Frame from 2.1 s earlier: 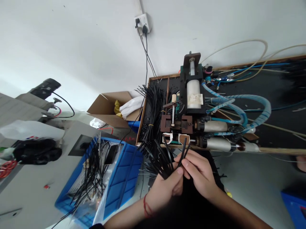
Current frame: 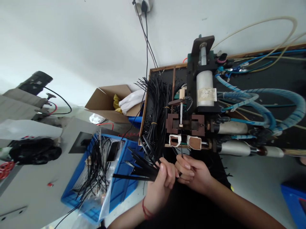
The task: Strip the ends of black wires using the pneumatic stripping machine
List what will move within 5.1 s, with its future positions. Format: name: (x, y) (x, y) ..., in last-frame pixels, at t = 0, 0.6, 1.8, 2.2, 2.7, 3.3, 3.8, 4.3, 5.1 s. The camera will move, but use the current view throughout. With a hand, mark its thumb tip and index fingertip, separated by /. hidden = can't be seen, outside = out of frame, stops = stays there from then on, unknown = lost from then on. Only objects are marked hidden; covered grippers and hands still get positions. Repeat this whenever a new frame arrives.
bunch of unstripped black wires: (147, 169) (147, 169) (150, 167) (149, 169) (163, 182) (170, 197) (176, 190) (188, 211) (201, 222)
single black wire: (182, 152) (182, 151) (186, 151) (193, 152) (185, 155) (181, 160) (180, 161) (174, 156) (168, 162)
left hand: (163, 162)/(168, 180) (162, 161)/(168, 180) (164, 161)/(168, 180) (163, 162)/(168, 177) (178, 183)/(185, 200) (190, 202)/(195, 222) (194, 195)/(199, 214) (210, 221)/outside outside
right hand: (183, 156)/(189, 168) (182, 156)/(188, 166) (186, 158)/(187, 172) (188, 158)/(182, 170) (182, 164)/(178, 172) (166, 169)/(179, 177) (187, 167)/(182, 175) (167, 169)/(170, 176) (171, 178)/(170, 188)

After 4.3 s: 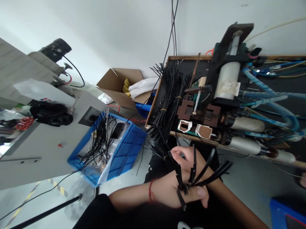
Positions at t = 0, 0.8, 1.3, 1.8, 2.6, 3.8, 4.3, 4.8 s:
bunch of unstripped black wires: (187, 182) (198, 193) (195, 185) (196, 183) (195, 180) (177, 225) (174, 199) (181, 198)
single black wire: (177, 141) (174, 141) (188, 139) (190, 138) (189, 136) hidden hidden hidden
bunch of stripped black wires: hidden hidden hidden hidden hidden (203, 185) (203, 185) (193, 173)
left hand: (210, 190)/(200, 209) (220, 209)/(206, 222) (219, 206)/(203, 216) (218, 200)/(204, 211) (217, 196)/(204, 211) outside (189, 217)/outside (200, 225)/outside
right hand: (169, 150)/(170, 157) (176, 154)/(172, 163) (188, 146)/(187, 157) (189, 145)/(190, 155) (188, 144)/(186, 154) (217, 170)/(214, 170) (210, 201)/(199, 198) (194, 164)/(189, 164)

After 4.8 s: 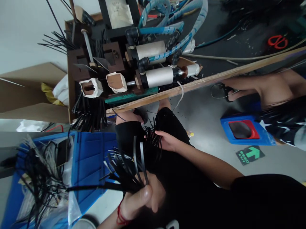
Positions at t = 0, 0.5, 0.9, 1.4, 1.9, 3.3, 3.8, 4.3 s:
bunch of unstripped black wires: (128, 177) (116, 185) (122, 157) (125, 135) (135, 127) (184, 115) (179, 115) (165, 116)
bunch of stripped black wires: (153, 141) (165, 137) (176, 143) (169, 124) (171, 115) hidden (267, 116) (225, 111)
left hand: (148, 188)/(154, 210) (132, 201)/(133, 216) (133, 164)/(131, 177) (135, 140)/(134, 155) (144, 135)/(143, 148) (188, 126)/(175, 136) (183, 126)/(172, 135) (172, 130)/(163, 141)
right hand: (153, 133)/(150, 136) (162, 156)/(147, 145) (159, 175)/(151, 159) (153, 152)/(148, 142) (164, 145)/(152, 129) unknown

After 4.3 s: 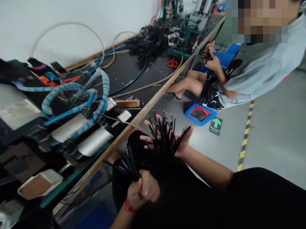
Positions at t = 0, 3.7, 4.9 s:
bunch of stripped black wires: (165, 140) hidden (162, 153)
right hand: (192, 129)/(159, 117) outside/(297, 1) (168, 218)/(152, 201)

